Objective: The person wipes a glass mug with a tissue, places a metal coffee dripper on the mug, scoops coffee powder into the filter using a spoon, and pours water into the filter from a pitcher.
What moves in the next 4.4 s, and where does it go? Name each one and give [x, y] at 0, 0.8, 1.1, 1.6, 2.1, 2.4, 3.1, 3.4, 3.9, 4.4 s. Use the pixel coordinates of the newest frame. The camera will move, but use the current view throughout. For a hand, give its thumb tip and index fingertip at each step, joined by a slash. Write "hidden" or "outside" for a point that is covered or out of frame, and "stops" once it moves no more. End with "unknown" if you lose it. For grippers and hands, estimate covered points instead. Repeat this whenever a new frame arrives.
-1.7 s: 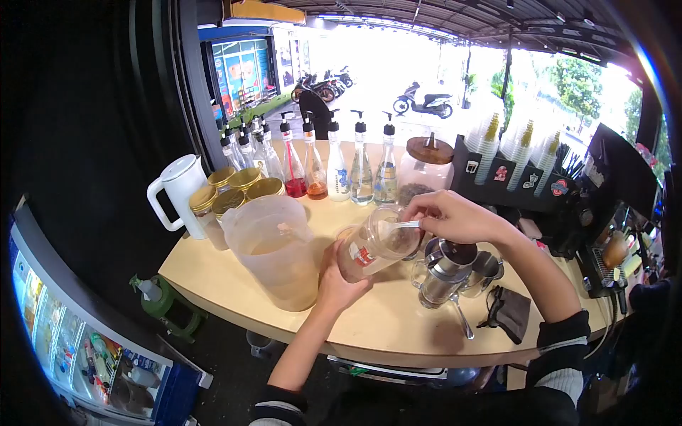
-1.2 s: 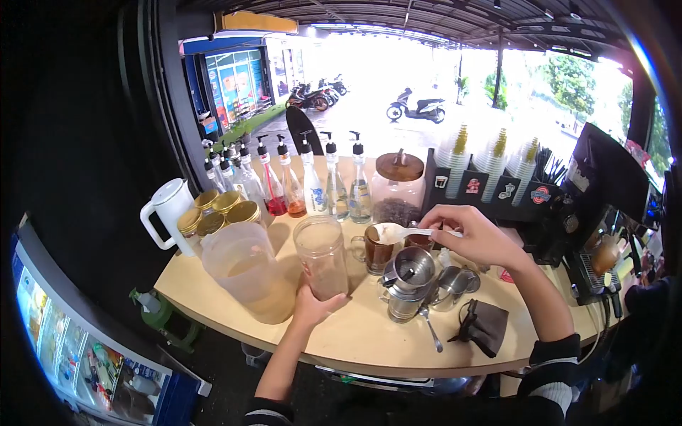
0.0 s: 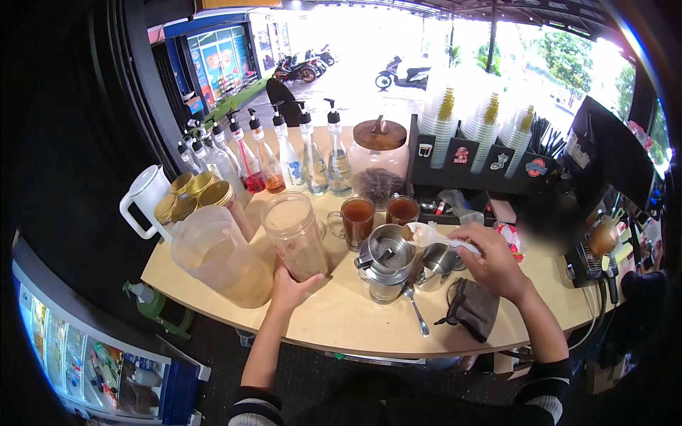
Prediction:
white plastic scoop: [435, 239] [419, 231] [419, 231] [426, 232] [429, 237] [424, 243] [421, 230] [414, 231] [416, 232] [337, 204]
right hand: [459, 251]/[454, 239] [445, 246]/[440, 233] [444, 247]/[438, 233] [452, 248]/[446, 236] [455, 255]/[449, 241] [451, 264]/[445, 250] [448, 250]/[442, 237] [441, 250]/[434, 238] [443, 251]/[436, 238] [377, 209]/[367, 200]

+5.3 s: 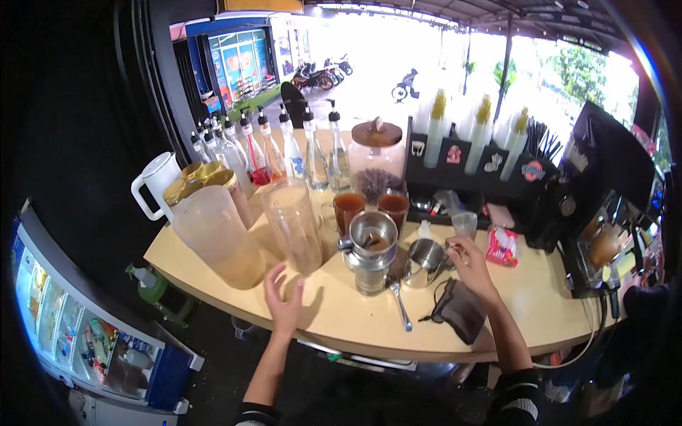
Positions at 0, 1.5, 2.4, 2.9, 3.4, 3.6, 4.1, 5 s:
small steel pitcher: [424, 262] [428, 263] [408, 204] [402, 205] [396, 204] [394, 203] [393, 203] [398, 202]
left hand: [304, 281]/[282, 263] [381, 272]/[365, 233] stops
right hand: [450, 251]/[449, 242] [446, 260]/[448, 264] [432, 190]/[444, 190] [423, 189]/[436, 186] [417, 192]/[429, 183] [411, 194]/[425, 184] [410, 192]/[424, 184] [416, 191]/[428, 184]

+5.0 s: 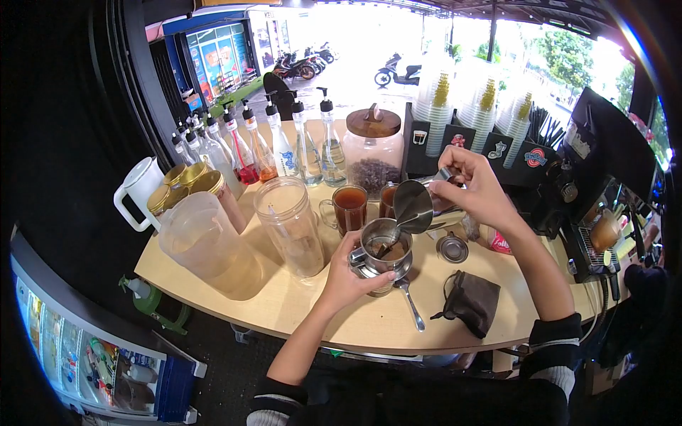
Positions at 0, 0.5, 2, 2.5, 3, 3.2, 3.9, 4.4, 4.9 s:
small steel pitcher: [420, 204] [414, 199] [422, 202] [442, 246] [433, 248] [432, 270] stops
metal spoon: [410, 305] [410, 305] [410, 305] [410, 305] [410, 305] [410, 305] [436, 230] [393, 230] [390, 233]
left hand: [395, 274]/[374, 234] [393, 276]/[374, 234] [393, 275]/[375, 235] [395, 275]/[374, 233] [393, 275]/[374, 235] [393, 275]/[374, 235] [394, 274]/[367, 219] [400, 266]/[375, 216] [378, 266]/[382, 211]
right hand: [431, 188]/[445, 180] [423, 182]/[438, 173] [432, 184]/[446, 177] [456, 225]/[461, 228] [451, 236]/[453, 238] [417, 294]/[426, 293] [458, 244]/[455, 239] [412, 245]/[409, 231] [411, 246]/[407, 238]

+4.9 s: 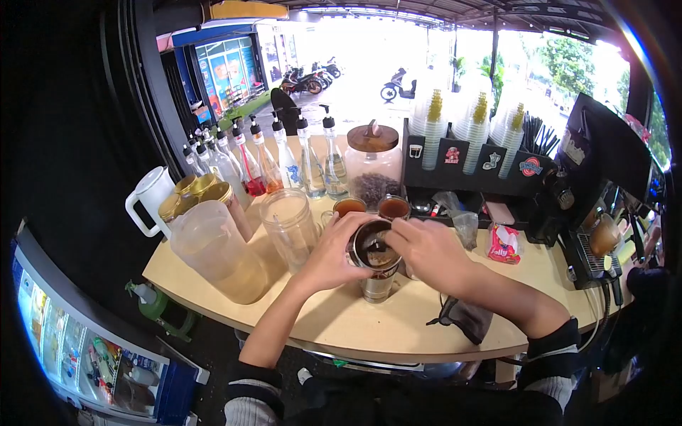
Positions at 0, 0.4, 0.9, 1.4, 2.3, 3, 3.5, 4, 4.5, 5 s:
left hand: [373, 270]/[375, 219] [371, 272]/[382, 220] [377, 274]/[376, 219] [372, 273]/[385, 220] [374, 274]/[383, 223] [384, 270]/[377, 219] [376, 268]/[371, 214] [387, 270]/[378, 214] [395, 265]/[371, 215] [384, 273]/[370, 206]
right hand: [401, 251]/[397, 243] [403, 263]/[401, 260] [411, 261]/[410, 256] [405, 252]/[400, 248] [403, 248]/[400, 244] [409, 244]/[403, 239] [407, 233]/[396, 228] [410, 241]/[399, 237] [407, 246]/[395, 244] [409, 239]/[398, 233]

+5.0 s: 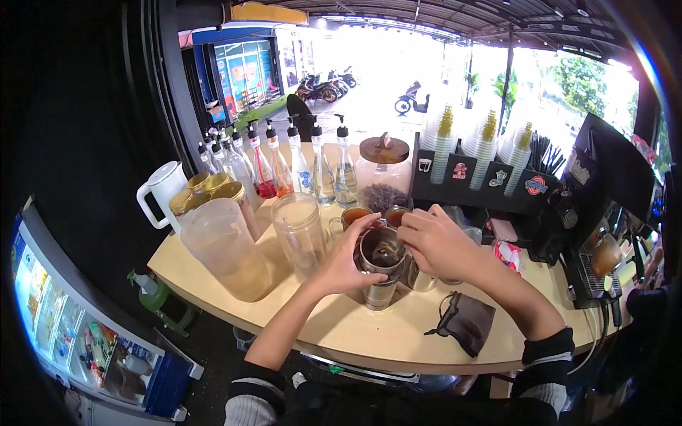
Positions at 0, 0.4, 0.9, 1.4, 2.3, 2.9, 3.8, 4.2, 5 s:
left hand: [387, 279]/[377, 214] [396, 277]/[371, 226] [384, 279]/[385, 227] [381, 282]/[387, 228] [392, 268]/[377, 223] [394, 260]/[374, 216] [388, 282]/[385, 231] [380, 276]/[381, 225] [387, 278]/[379, 224]
right hand: [412, 248]/[402, 242] [403, 250]/[394, 240] [408, 253]/[398, 243] [411, 253]/[406, 243] [410, 268]/[407, 259] [409, 253]/[406, 243] [413, 259]/[406, 254] [412, 248]/[409, 246] [404, 262]/[400, 258]

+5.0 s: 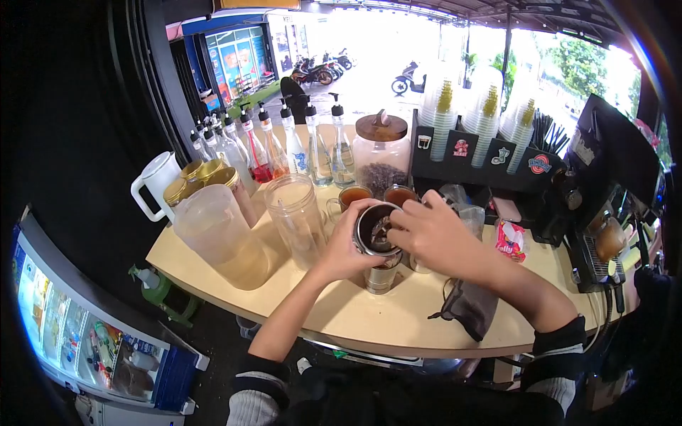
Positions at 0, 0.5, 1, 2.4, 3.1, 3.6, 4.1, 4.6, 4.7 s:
metal coffee dripper: [380, 230] [378, 225] [377, 228] [383, 244] stops
small steel pitcher: [420, 265] hidden hidden [431, 247] [439, 209] [408, 193] [406, 196] [415, 200] [417, 199]
metal spoon: [383, 234] [384, 224] [383, 230] [366, 222] [349, 230] [354, 231] stops
left hand: [388, 260]/[378, 203] [399, 243]/[363, 202] [395, 249]/[363, 206] [358, 221]/[360, 213] [332, 227]/[334, 220] [336, 227]/[340, 221] stops
right hand: [406, 243]/[401, 239] [404, 242]/[402, 232] [405, 240]/[401, 233] [452, 244]/[451, 246] [461, 194]/[467, 196] [420, 177]/[431, 173] [412, 181]/[431, 176] [422, 185]/[436, 181] [423, 184]/[437, 180]

